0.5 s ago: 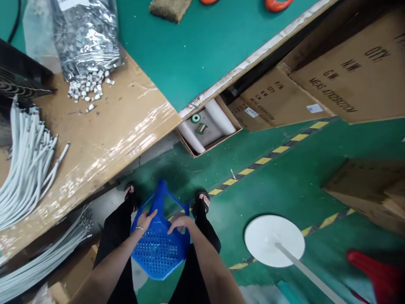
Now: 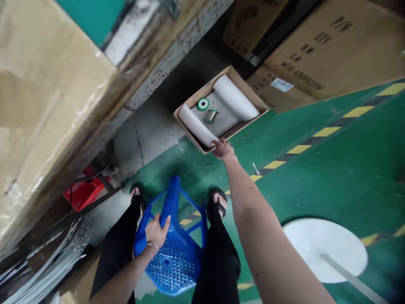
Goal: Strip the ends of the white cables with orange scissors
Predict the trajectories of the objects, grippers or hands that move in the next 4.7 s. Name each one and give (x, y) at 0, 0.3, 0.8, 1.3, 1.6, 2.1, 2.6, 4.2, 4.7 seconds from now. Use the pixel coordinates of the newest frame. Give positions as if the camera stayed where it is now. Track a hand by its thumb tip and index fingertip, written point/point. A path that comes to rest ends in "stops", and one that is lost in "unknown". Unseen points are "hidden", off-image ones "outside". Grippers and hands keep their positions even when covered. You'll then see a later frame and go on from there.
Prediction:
blue plastic stool: (171, 245) (170, 243) (169, 242) (169, 242) (171, 241) (172, 239) (113, 299) outside hidden
open cardboard box with foam and solder spools: (220, 111) (220, 115) (218, 129) (220, 118) (241, 127) (239, 144) stops
left hand: (167, 217)/(160, 215) (166, 219)/(160, 215) (165, 219)/(159, 215) (165, 217)/(159, 214) (165, 219)/(160, 215) (173, 213)/(169, 206) (109, 285)/(124, 252) outside unknown
right hand: (208, 148)/(211, 144) (208, 155)/(212, 151) (215, 159)/(218, 158) (191, 143)/(189, 144) (191, 142)/(191, 142) (221, 230)/(202, 253) unknown

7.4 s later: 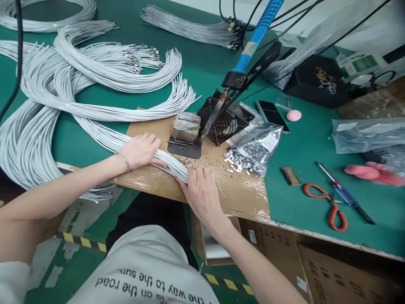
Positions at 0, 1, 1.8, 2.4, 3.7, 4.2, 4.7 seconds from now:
thin solder wire: hidden (216, 201) (234, 183) (242, 195) (310, 154) (312, 150) (310, 151)
long bundle of white cables with stripped ends: (158, 158) (157, 157) (160, 150) (167, 155) stops
silver plastic bag of metal connectors: (258, 145) (258, 145) (258, 145) (258, 145) (274, 141) (269, 141) (266, 139)
left hand: (167, 163)/(153, 148) (158, 171)/(150, 146) (151, 154)/(135, 141) (172, 158)/(170, 147) (174, 152)/(165, 149) stops
right hand: (179, 174)/(189, 171) (190, 176)/(197, 161) (207, 163)/(211, 150) (225, 172)/(224, 156) (290, 119)/(297, 132) (277, 118)/(282, 126) (298, 114)/(288, 118)

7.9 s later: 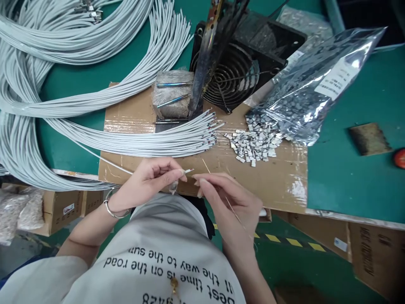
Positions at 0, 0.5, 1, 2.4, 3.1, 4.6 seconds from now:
thin solder wire: (227, 199) (226, 195) (228, 198) (225, 190) (223, 188) (270, 174)
single white cable: (152, 176) (159, 176) (159, 178) (161, 180) (159, 178) (150, 169)
left hand: (186, 171)/(184, 183) (191, 174)/(187, 177) (189, 173)/(187, 182) (191, 182)/(182, 187) (185, 176)/(181, 182) (177, 159)/(173, 164)
right hand: (201, 181)/(194, 180) (197, 175)/(193, 170) (196, 176)/(192, 171) (194, 179)/(193, 187) (192, 175)/(191, 181) (230, 133)/(230, 138)

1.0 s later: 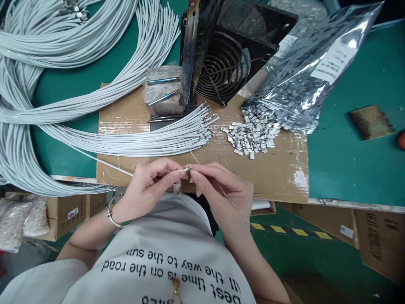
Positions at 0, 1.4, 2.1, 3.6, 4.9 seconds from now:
thin solder wire: (225, 193) (223, 186) (220, 183) (268, 166) (219, 161)
single white cable: (155, 177) (158, 180) (155, 178) (146, 169) (150, 160)
small metal connector: hidden hidden hidden (225, 127) (179, 152)
left hand: (185, 171)/(184, 180) (188, 179)/(180, 185) (182, 174)/(178, 180) (172, 158)/(169, 163) (177, 155)/(172, 156)
right hand: (192, 173)/(187, 169) (191, 177)/(191, 184) (188, 172)/(188, 179) (225, 127)/(225, 133) (182, 148)/(180, 152)

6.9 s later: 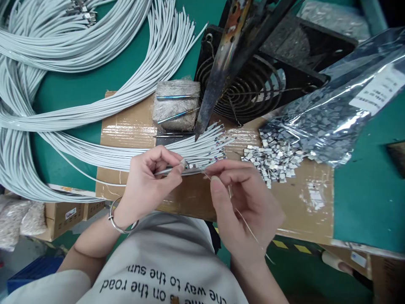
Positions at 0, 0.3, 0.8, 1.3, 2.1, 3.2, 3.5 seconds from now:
thin solder wire: (239, 214) (237, 211) (241, 211) (244, 199) (248, 190) (245, 181) (245, 180)
single white cable: (158, 173) (159, 170) (159, 164) (160, 161) (160, 154) (160, 149) (160, 150)
small metal connector: (190, 166) (192, 163) (194, 156) (194, 150) (196, 143) (199, 138) (199, 138)
left hand: (185, 169)/(179, 171) (187, 166)/(180, 169) (188, 159)/(181, 163) (189, 156)/(183, 159) (190, 147)/(184, 151) (191, 141)/(186, 146) (191, 141)/(186, 145)
right hand: (210, 182)/(215, 189) (203, 180)/(210, 185) (203, 174)/(209, 176) (204, 164)/(209, 169) (206, 155)/(210, 160) (210, 151)/(214, 156) (210, 151)/(215, 156)

